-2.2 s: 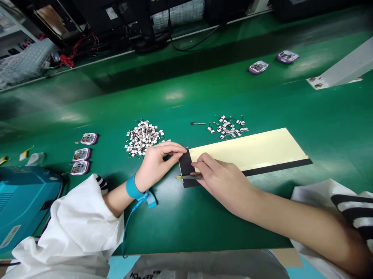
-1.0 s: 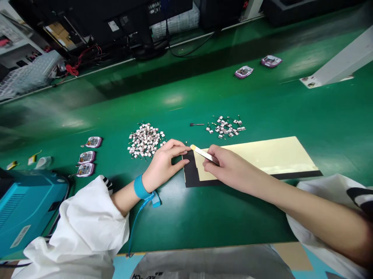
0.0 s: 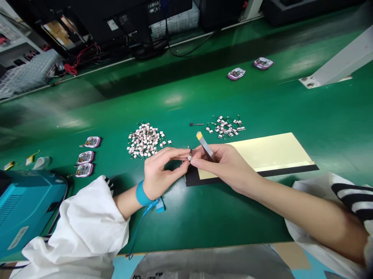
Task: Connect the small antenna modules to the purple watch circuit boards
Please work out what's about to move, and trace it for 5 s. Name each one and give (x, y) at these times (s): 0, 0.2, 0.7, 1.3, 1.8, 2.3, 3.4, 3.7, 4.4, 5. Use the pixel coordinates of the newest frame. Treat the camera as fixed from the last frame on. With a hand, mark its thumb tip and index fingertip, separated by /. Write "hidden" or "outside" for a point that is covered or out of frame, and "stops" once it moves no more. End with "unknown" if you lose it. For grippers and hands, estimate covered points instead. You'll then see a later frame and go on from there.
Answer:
metal tweezers with yellow end: (206, 146) (207, 145) (207, 145) (212, 141) (228, 118) (194, 179) (213, 150) (212, 151) (219, 135) (198, 175)
small silver antenna module: hidden hidden hidden hidden hidden (180, 146) (189, 159) (189, 160) hidden hidden
left hand: (187, 163)/(190, 152) (188, 163)/(191, 153) (188, 163)/(191, 152) (192, 167)/(194, 159) (172, 145)/(176, 140) (178, 149)/(182, 145) (190, 163)/(190, 151) (191, 164)/(190, 153) (178, 149)/(181, 140) (167, 134)/(167, 137)
right hand: (191, 160)/(194, 164) (191, 160)/(195, 163) (191, 159)/(195, 164) (193, 161)/(205, 160) (215, 136)/(222, 129) (209, 175)/(199, 170) (192, 162)/(196, 166) (191, 163)/(195, 167) (212, 143)/(216, 145) (198, 179)/(196, 169)

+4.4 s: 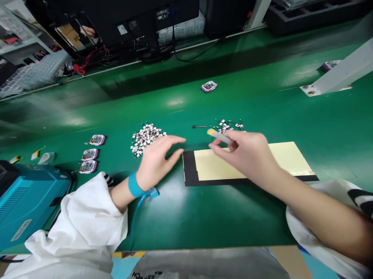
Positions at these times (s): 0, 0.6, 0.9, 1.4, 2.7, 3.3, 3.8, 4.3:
metal tweezers with yellow end: (221, 137) (199, 175) (193, 187) (219, 148) (212, 156) (206, 164) (195, 193) (198, 175)
small silver antenna module: hidden hidden (181, 143) (188, 152) (195, 164) hidden hidden hidden
left hand: (181, 149)/(184, 141) (170, 135)/(169, 137) (184, 144)/(181, 142) (190, 159)/(193, 146) (196, 170)/(202, 157) (167, 141)/(167, 140) (192, 158)/(197, 154) (195, 162)/(191, 156)
right hand: (214, 144)/(218, 147) (199, 179)/(197, 170) (208, 184)/(198, 177) (199, 163)/(201, 167) (196, 166)/(205, 167) (203, 166)/(201, 162) (216, 185)/(204, 185) (203, 177)/(203, 181)

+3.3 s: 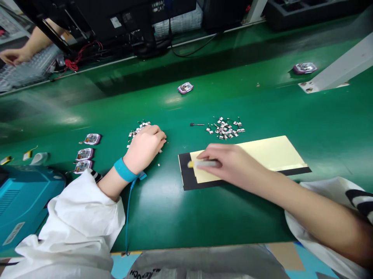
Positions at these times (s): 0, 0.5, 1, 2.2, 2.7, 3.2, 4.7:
metal tweezers with yellow end: (204, 164) (193, 192) (196, 174) (209, 153) (214, 147) stops
small silver antenna module: hidden hidden (189, 158) (194, 164) (196, 168) (194, 166) (195, 164)
left hand: (165, 140)/(164, 139) (190, 158)/(196, 153) (193, 161)/(189, 156) (191, 170)/(198, 163) (193, 175)/(196, 173) (194, 173)/(193, 172) (194, 169)/(192, 166)
right hand: (201, 165)/(200, 161) (214, 184)/(202, 184) (201, 177)/(201, 180) (197, 168)/(203, 171) (201, 171)/(204, 173) (196, 169)/(199, 170) (195, 170)/(199, 165)

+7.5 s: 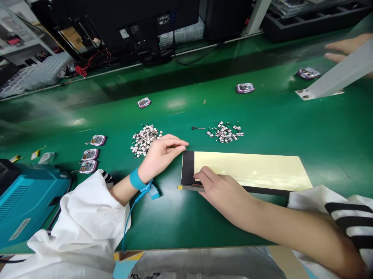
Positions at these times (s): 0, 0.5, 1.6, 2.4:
metal tweezers with yellow end: (192, 188) (194, 181) (214, 157) (219, 147)
small silver antenna module: (186, 146) (192, 161) (195, 165) (194, 166)
left hand: (186, 148)/(189, 144) (193, 164)/(195, 160) (193, 167)/(194, 167) (194, 170)/(192, 166)
right hand: (207, 184)/(199, 182) (201, 185)/(198, 180) (198, 166)/(199, 170) (197, 166)/(209, 166)

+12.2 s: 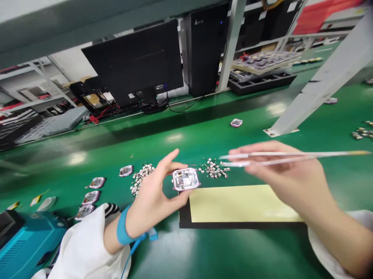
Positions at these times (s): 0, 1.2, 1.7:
metal tweezers with yellow end: (294, 157) (261, 227) (255, 223)
purple watch circuit board: (186, 179) (205, 208) (205, 209)
left hand: (188, 189)/(181, 151) (209, 227)/(195, 224) (210, 231)/(202, 230)
right hand: (243, 163)/(241, 154) (228, 228)/(225, 218) (230, 236)/(223, 216)

